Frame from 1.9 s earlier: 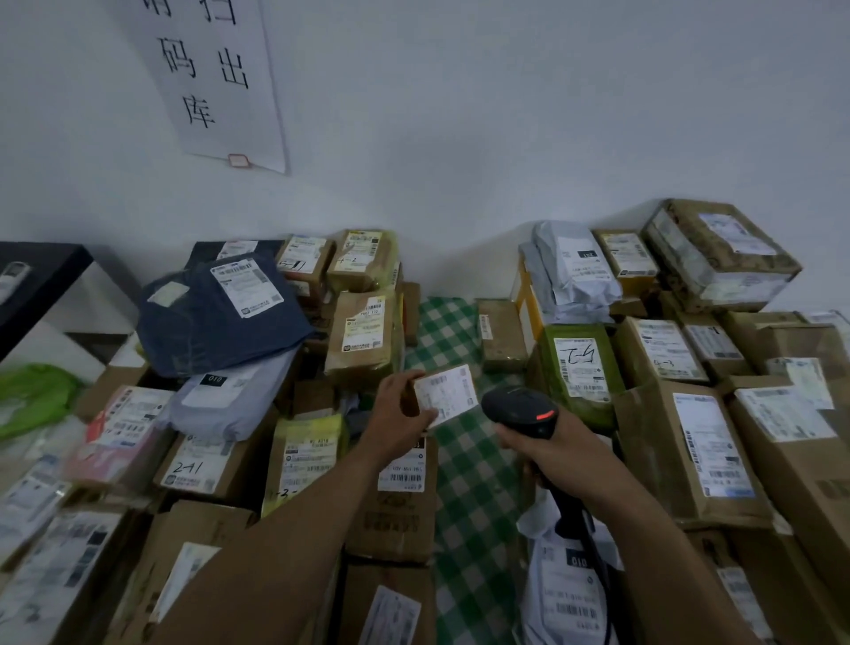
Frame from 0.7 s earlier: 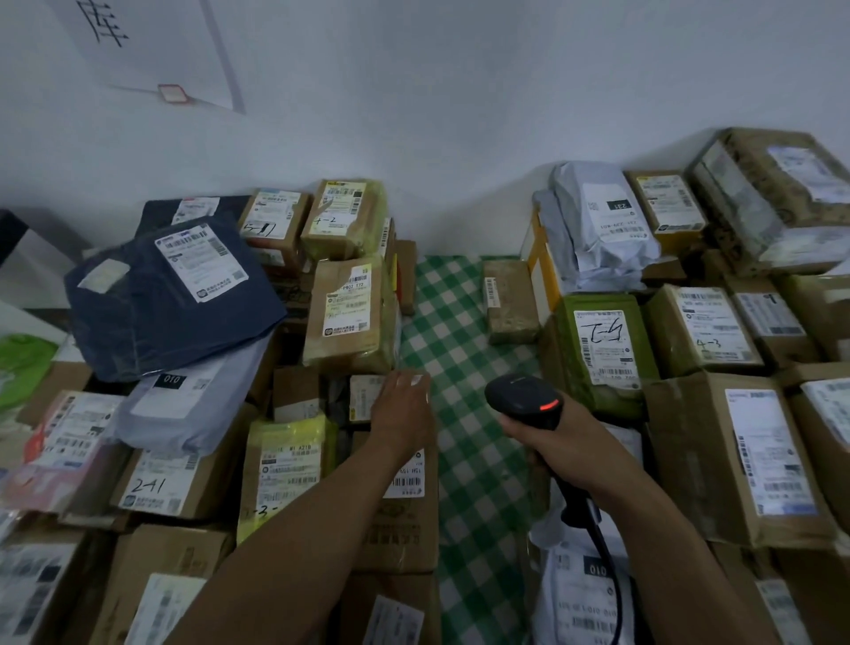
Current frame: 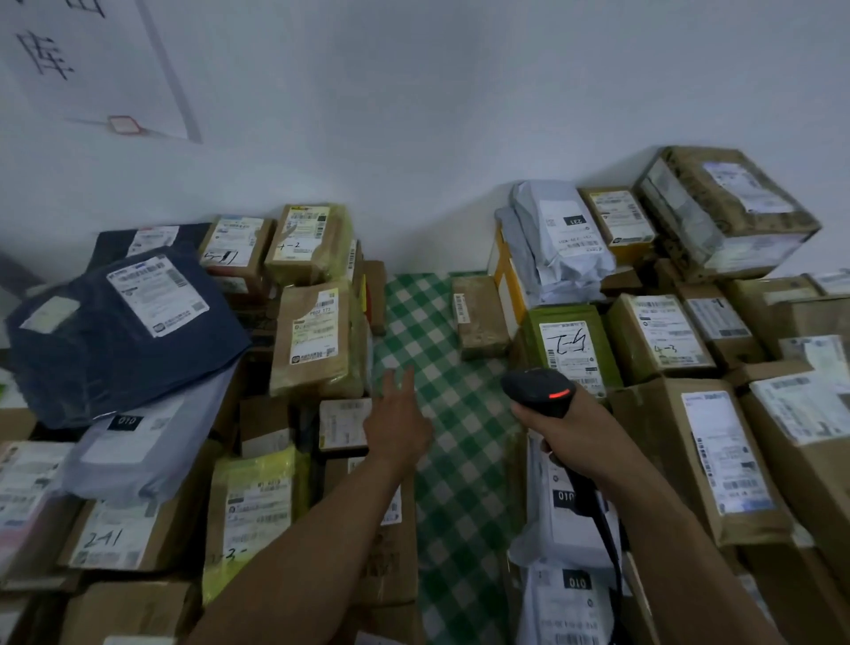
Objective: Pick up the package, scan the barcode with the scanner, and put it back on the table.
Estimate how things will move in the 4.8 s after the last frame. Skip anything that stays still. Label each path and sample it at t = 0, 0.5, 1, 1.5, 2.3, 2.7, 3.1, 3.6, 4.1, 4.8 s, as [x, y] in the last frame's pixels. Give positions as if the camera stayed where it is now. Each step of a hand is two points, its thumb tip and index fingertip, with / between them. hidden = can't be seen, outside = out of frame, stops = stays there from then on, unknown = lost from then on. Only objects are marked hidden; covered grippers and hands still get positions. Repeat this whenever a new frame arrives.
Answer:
black barcode scanner: [539, 392] [546, 348] [549, 347] [629, 384] [593, 522] [559, 551] [548, 575] [535, 620] [508, 600] [649, 597]
oblong brown box in clear tape: [479, 315] [481, 310] [477, 297] [493, 416] [456, 434] [433, 446] [411, 464] [397, 543] [356, 572] [334, 539]
left hand: [424, 418]/[410, 368] [497, 335]/[470, 329] [474, 331]/[443, 311] [449, 463]/[432, 405] [406, 444]/[408, 405] [386, 462]/[393, 424] [367, 480]/[369, 438] [371, 577]/[349, 541] [359, 627]/[338, 577] [510, 560]/[488, 512]
right hand: [513, 405]/[517, 385] [519, 358]/[533, 350] [524, 360]/[528, 349] [586, 395]/[608, 361] [545, 563]/[548, 497] [516, 590]/[527, 547] [501, 621]/[518, 563] outside/[499, 626] outside/[471, 590] [615, 624]/[610, 587]

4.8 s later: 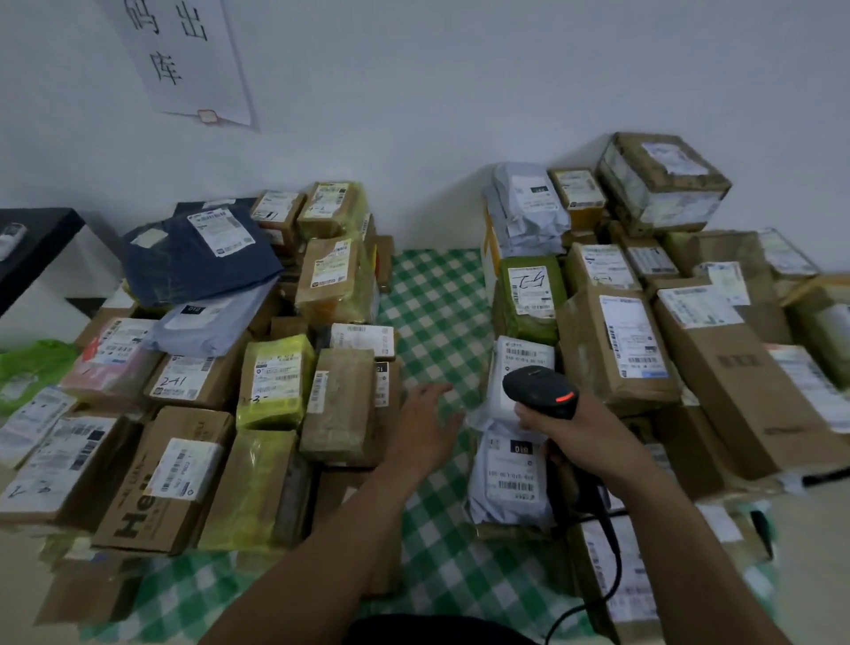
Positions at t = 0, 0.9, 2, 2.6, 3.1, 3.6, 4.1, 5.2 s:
black barcode scanner: [541, 392] [542, 372] [422, 364] [422, 342] [397, 309] [364, 274] [361, 282] [527, 399]
small gray mailer with 010 label: [518, 372] [475, 367] [380, 344] [380, 331] [320, 291] [295, 315] [283, 299] [322, 260]
left hand: [461, 409]/[449, 381] [451, 403]/[447, 403] [371, 371]/[350, 336] [369, 361]/[351, 324] [292, 300]/[292, 268] [265, 319]/[258, 285] [316, 322]/[256, 292] [471, 453]/[470, 428]
right hand: [515, 407]/[518, 392] [506, 388]/[528, 364] [392, 379]/[397, 364] [394, 358]/[398, 348] [368, 317]/[377, 303] [339, 287]/[346, 276] [339, 296]/[344, 282] [497, 412]/[501, 400]

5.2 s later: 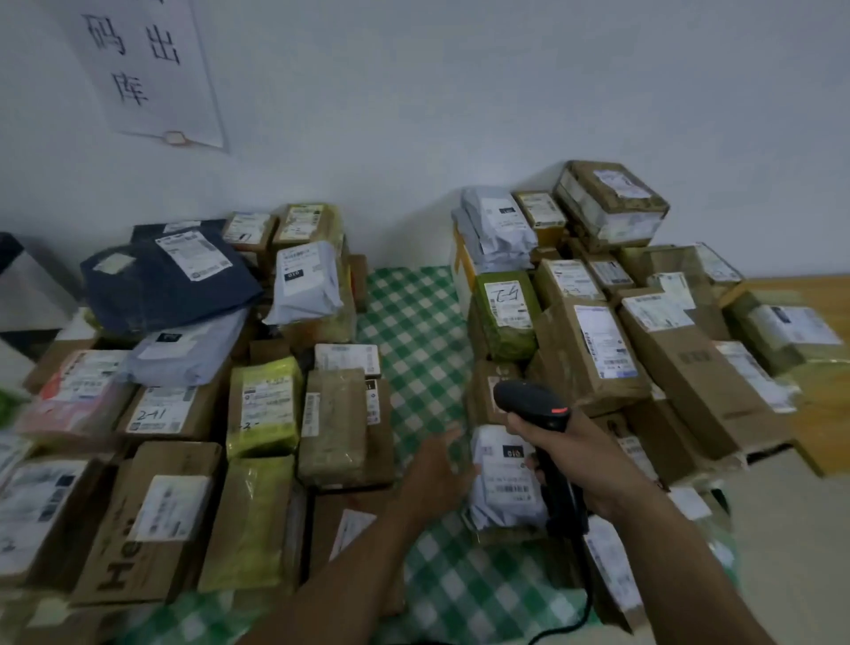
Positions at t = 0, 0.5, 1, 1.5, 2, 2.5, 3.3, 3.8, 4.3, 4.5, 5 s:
black barcode scanner: [533, 406] [602, 475] [582, 456] [567, 433] [518, 479] [489, 494] [459, 542] [461, 551] [548, 528] [592, 525] [596, 527]
crumpled gray mailer with 010 label: [506, 479] [509, 472] [491, 448] [464, 427] [376, 383] [345, 398] [376, 567] [351, 566] stops
wide box in yellowish tape: [507, 535] [507, 535] [507, 535] [507, 535] [507, 535] [507, 535] [507, 535] [507, 535] [507, 535] [507, 535] [527, 530]
left hand: [473, 464]/[469, 440] [494, 475]/[492, 478] [486, 490]/[463, 443] [468, 486]/[436, 439] [383, 425]/[327, 383] [348, 439]/[293, 402] [365, 598]/[326, 551] [399, 590]/[360, 550] [416, 584]/[412, 535] [500, 533]/[491, 514] [484, 534]/[480, 515]
right hand: [508, 420]/[507, 409] [579, 485]/[575, 468] [546, 480]/[559, 443] [532, 468]/[542, 419] [498, 510]/[500, 484] [466, 526]/[467, 506] [441, 577]/[433, 557] [449, 585]/[449, 573] [528, 557]/[525, 534] [570, 547]/[570, 523] [580, 553]/[587, 551]

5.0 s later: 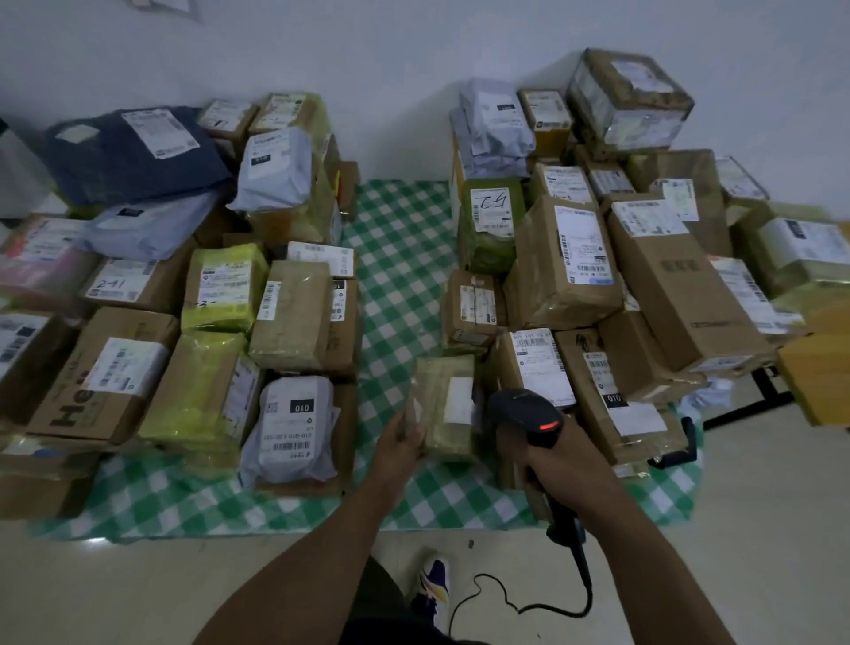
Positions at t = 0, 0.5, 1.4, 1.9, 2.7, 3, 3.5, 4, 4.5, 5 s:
black barcode scanner: [526, 418] [493, 374] [450, 380] [404, 358] [401, 364] [396, 363] [367, 307] [349, 268] [364, 267] [392, 273]
wide box in yellowish tape: [446, 407] [389, 374] [292, 360] [324, 369] [303, 297] [297, 294] [294, 296] [258, 260] [276, 265] [270, 267]
left hand: [426, 425]/[426, 409] [375, 396]/[374, 362] [319, 355]/[300, 305] [323, 385]/[313, 347] [288, 324]/[269, 272] [280, 326]/[262, 275] [285, 331]/[277, 297] [232, 270]/[240, 255] [301, 279]/[257, 240] [318, 290]/[250, 255]
right hand: [505, 439]/[513, 438] [454, 390]/[478, 363] [421, 411]/[436, 375] [369, 386]/[391, 340] [377, 398]/[395, 351] [374, 396]/[393, 353] [333, 337]/[358, 294] [320, 291]/[343, 257] [337, 289]/[350, 266] [366, 295]/[380, 274]

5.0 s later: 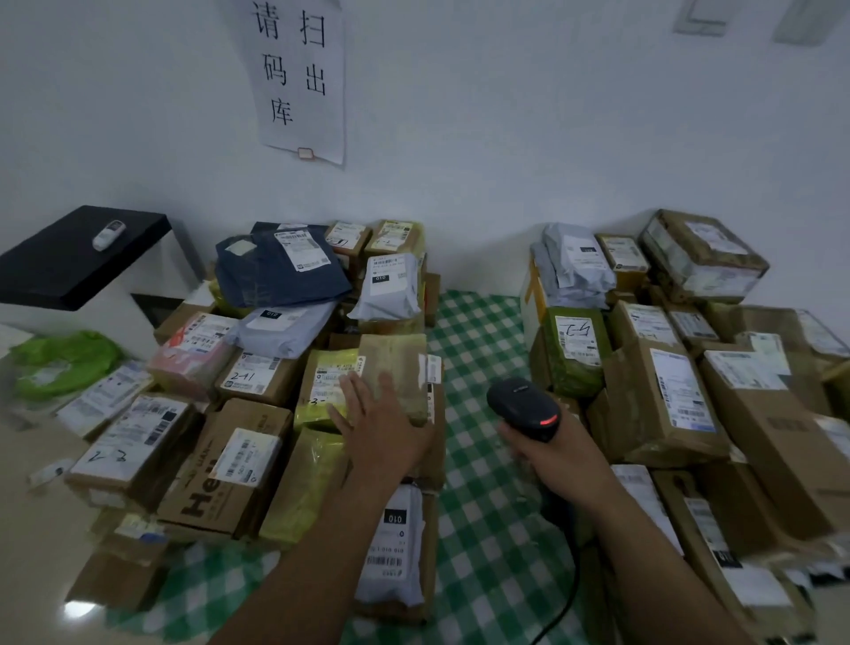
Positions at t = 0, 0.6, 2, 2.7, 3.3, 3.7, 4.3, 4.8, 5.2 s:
black barcode scanner: [523, 408] [633, 450] [528, 474] [518, 487] [482, 495] [469, 512] [518, 503] [623, 479] [611, 470]
small brown box with split label: [563, 427] [561, 426] [463, 424] [459, 429] [398, 512] [391, 526] [386, 520] stops
left hand: [440, 408]/[380, 368] [570, 435]/[560, 425] [442, 432]/[438, 409] [436, 435]/[429, 411] [371, 536]/[368, 512] [379, 567]/[373, 533] [439, 550]/[413, 501] [552, 457]/[535, 436] [552, 465]/[534, 437]
right hand: [499, 426]/[509, 406] [604, 454]/[617, 436] [509, 502]/[515, 471] [499, 514]/[504, 474] [463, 524]/[470, 505] [448, 537]/[455, 523] [497, 526]/[502, 498] [602, 488]/[606, 476] [590, 481]/[592, 471]

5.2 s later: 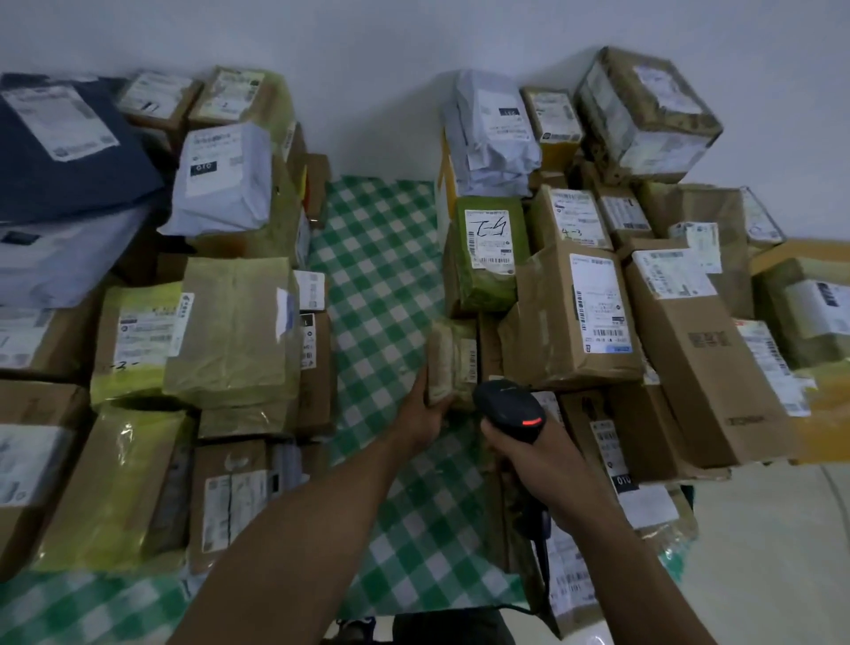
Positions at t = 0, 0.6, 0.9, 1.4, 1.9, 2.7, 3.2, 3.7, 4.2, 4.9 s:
black barcode scanner: [510, 410] [469, 391] [433, 362] [321, 312] [282, 322] [234, 432] [243, 464] [265, 469] [344, 428] [580, 232]
narrow box in yellowish tape: [453, 363] [401, 370] [371, 329] [215, 170] [155, 179] [166, 505] [188, 512] [205, 490] [206, 481] hidden
left hand: [455, 392]/[439, 360] [373, 408]/[365, 370] [329, 368]/[329, 318] [143, 185]/[144, 110] [83, 187]/[84, 118] [154, 595]/[119, 532] [174, 569]/[146, 528] [253, 524]/[167, 457] [247, 496]/[169, 431] [490, 247]/[488, 219]
right hand: [484, 426]/[489, 411] [437, 404]/[455, 379] [389, 389]/[418, 344] [282, 352]/[287, 329] [253, 372]/[254, 351] [207, 474]/[200, 455] [212, 506]/[224, 482] [238, 501]/[236, 474] [308, 462]/[324, 422] [543, 234]/[550, 235]

